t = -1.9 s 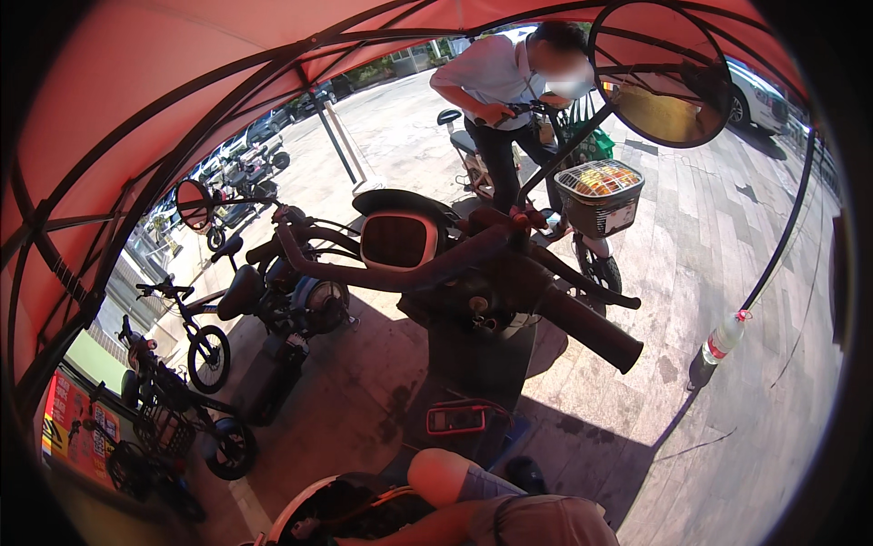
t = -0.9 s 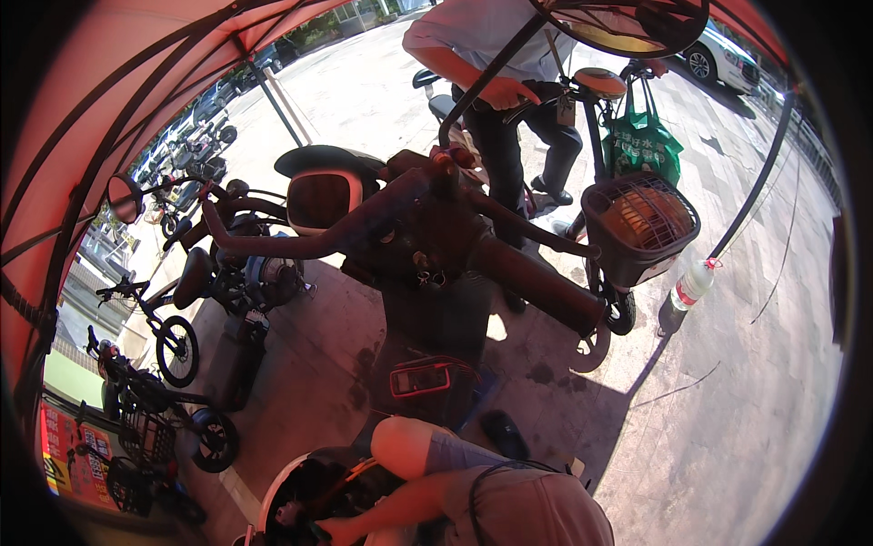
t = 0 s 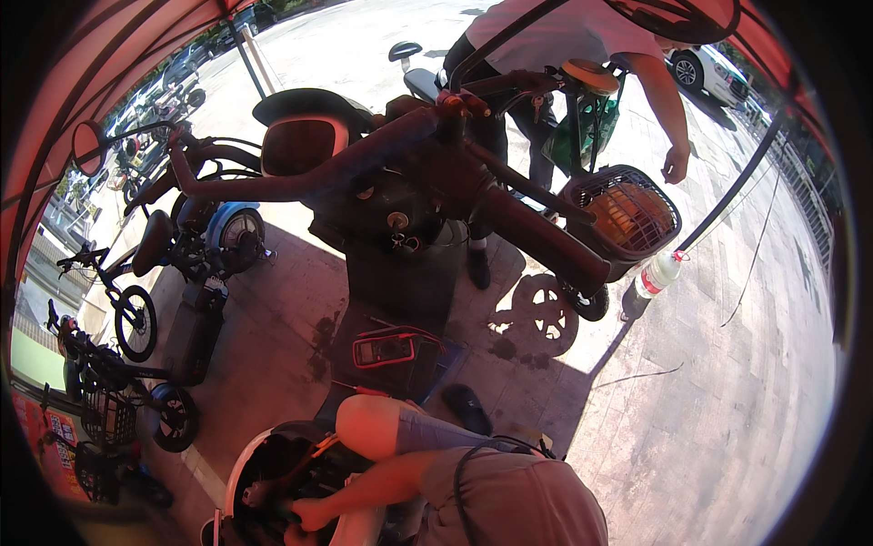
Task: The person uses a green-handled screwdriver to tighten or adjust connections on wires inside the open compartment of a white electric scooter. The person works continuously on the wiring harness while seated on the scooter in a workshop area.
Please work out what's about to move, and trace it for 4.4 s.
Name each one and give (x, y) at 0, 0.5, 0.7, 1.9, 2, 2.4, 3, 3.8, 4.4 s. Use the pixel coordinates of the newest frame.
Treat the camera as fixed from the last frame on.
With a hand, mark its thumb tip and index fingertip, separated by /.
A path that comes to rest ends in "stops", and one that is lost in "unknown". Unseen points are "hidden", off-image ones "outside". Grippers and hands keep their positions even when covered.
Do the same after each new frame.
green-handled screwdriver: (288, 511) (280, 511) (279, 501) hidden hidden hidden (310, 467) (334, 490) (330, 485)
left hand: (308, 522)/(302, 512) (307, 523)/(301, 513) (304, 521)/(299, 515) (282, 505)/(280, 502) (282, 504)/(280, 502) (284, 509)/(282, 507) (281, 517)/(279, 514) (293, 535)/(291, 533) (295, 532)/(294, 529)
right hand: (294, 528)/(286, 518) (292, 529)/(280, 518) (296, 516)/(280, 503) (327, 481)/(303, 470) (329, 481)/(305, 471) (335, 479)/(314, 469) (332, 481)/(315, 470) (341, 498)/(321, 488) (339, 495)/(323, 486)

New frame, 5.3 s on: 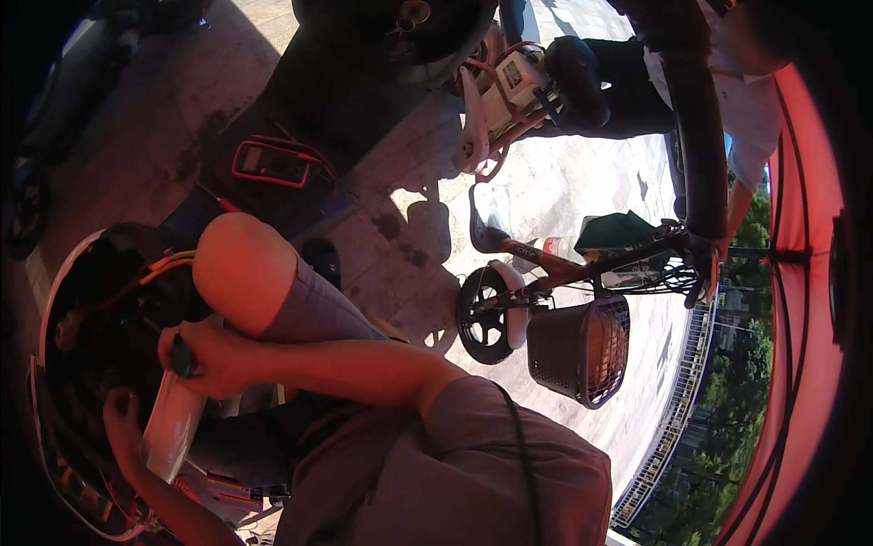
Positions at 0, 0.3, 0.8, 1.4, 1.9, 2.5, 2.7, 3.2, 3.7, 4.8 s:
green-handled screwdriver: (181, 359) (172, 335) (156, 351) (117, 375) (130, 398) (141, 387) (141, 387) (140, 392) (137, 394) (134, 398)
left hand: (130, 400)/(126, 393) (127, 375)/(126, 375) (113, 365)/(115, 364) (130, 411)/(129, 401) (146, 428)/(145, 421) (159, 423)/(160, 420) (158, 423)/(160, 420) (160, 428)/(159, 424) stops
right hand: (189, 383)/(175, 368) (181, 359)/(170, 345) (166, 371)/(156, 360) (130, 405)/(119, 378) (141, 429)/(132, 406) (153, 416)/(142, 397) (150, 415)/(141, 397) (152, 416)/(142, 404) (151, 420)/(140, 408) (150, 422)/(139, 413)

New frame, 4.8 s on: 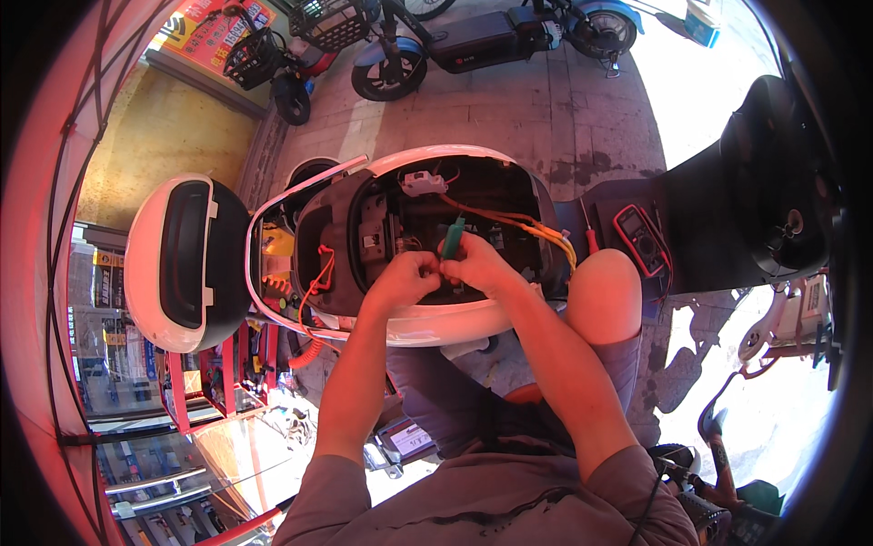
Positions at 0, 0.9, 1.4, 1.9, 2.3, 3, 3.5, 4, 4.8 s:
green-handled screwdriver: (452, 242) (453, 241) (469, 235) (489, 216) (488, 204) (485, 202) (483, 209) (453, 229) (489, 209)
left hand: (436, 281)/(435, 277) (436, 280)/(438, 275) (450, 276)/(449, 271) (448, 263)/(455, 254) (452, 256)/(453, 243) (455, 248)/(455, 238) (458, 261)/(454, 251) (429, 268)/(427, 265) (447, 264)/(447, 254)
right hand: (440, 268)/(438, 253) (441, 267)/(439, 252) (458, 259)/(456, 245) (476, 237)/(474, 223) (478, 227)/(474, 213) (478, 222)/(477, 215) (474, 234)/(472, 223) (445, 249)/(448, 233) (473, 231)/(474, 215)

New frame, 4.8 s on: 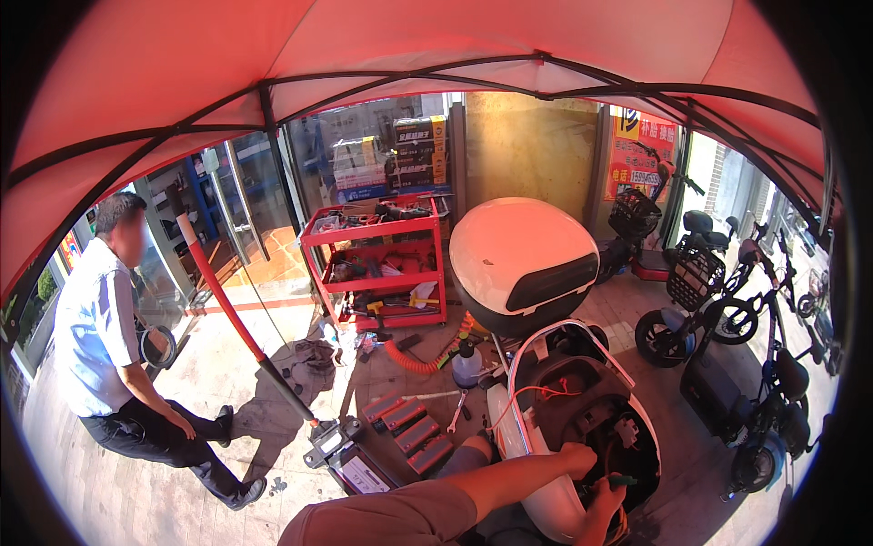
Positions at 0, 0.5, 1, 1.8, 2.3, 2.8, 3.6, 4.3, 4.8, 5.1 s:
right hand: (602, 478)/(612, 473) (602, 484)/(610, 478) (601, 490)/(609, 482) (594, 488)/(600, 482) (586, 484)/(594, 479) (591, 482)/(598, 476) stops

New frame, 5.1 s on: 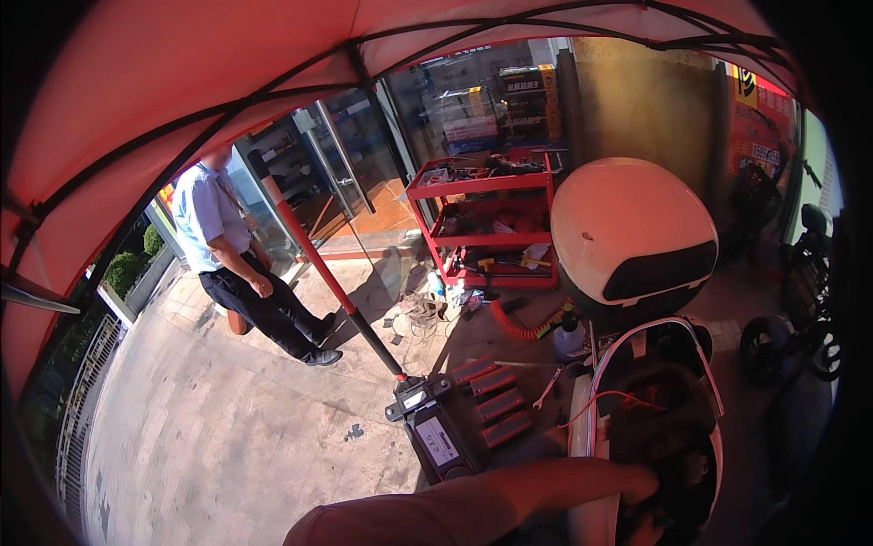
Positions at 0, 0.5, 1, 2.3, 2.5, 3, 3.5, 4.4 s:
left hand: (628, 508)/(635, 501) (624, 509)/(630, 505) (626, 516)/(632, 509) (631, 498)/(636, 497) (657, 476)/(670, 469) (545, 118)/(544, 97) (667, 369)/(688, 346) (567, 120)/(558, 88)

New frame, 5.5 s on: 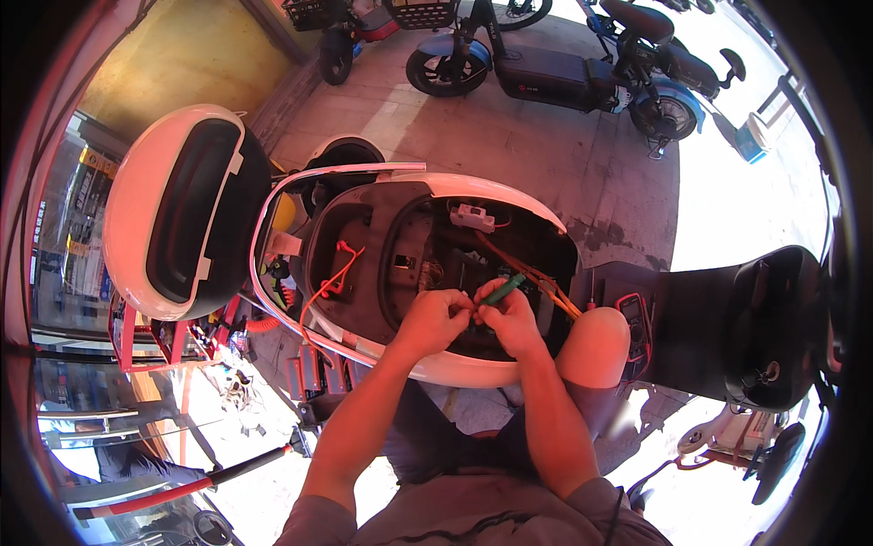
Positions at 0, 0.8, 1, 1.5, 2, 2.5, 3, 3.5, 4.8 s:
green-handled screwdriver: (501, 291) (493, 290) (493, 290) (489, 290) (492, 290) (512, 291) (484, 303) (490, 311) (494, 322)
wire harness with small white connector: (471, 308) (464, 297) (465, 297) (464, 297) (459, 297) (458, 305) (454, 322) (456, 329) (456, 331)
left hand: (468, 311)/(469, 308) (463, 316)/(465, 312) (463, 314)/(465, 311) (461, 314)/(465, 306) (440, 295)/(441, 280) (454, 313)/(450, 309) (452, 327)/(451, 322) (452, 337)/(452, 331) (451, 336)/(454, 325)
right hand: (479, 309)/(480, 295) (472, 311)/(469, 298) (471, 309)/(470, 298) (468, 310)/(469, 294) (471, 306)/(471, 293) (489, 307)/(493, 293) (463, 319)/(464, 306) (462, 327)/(466, 310) (465, 337)/(469, 316)

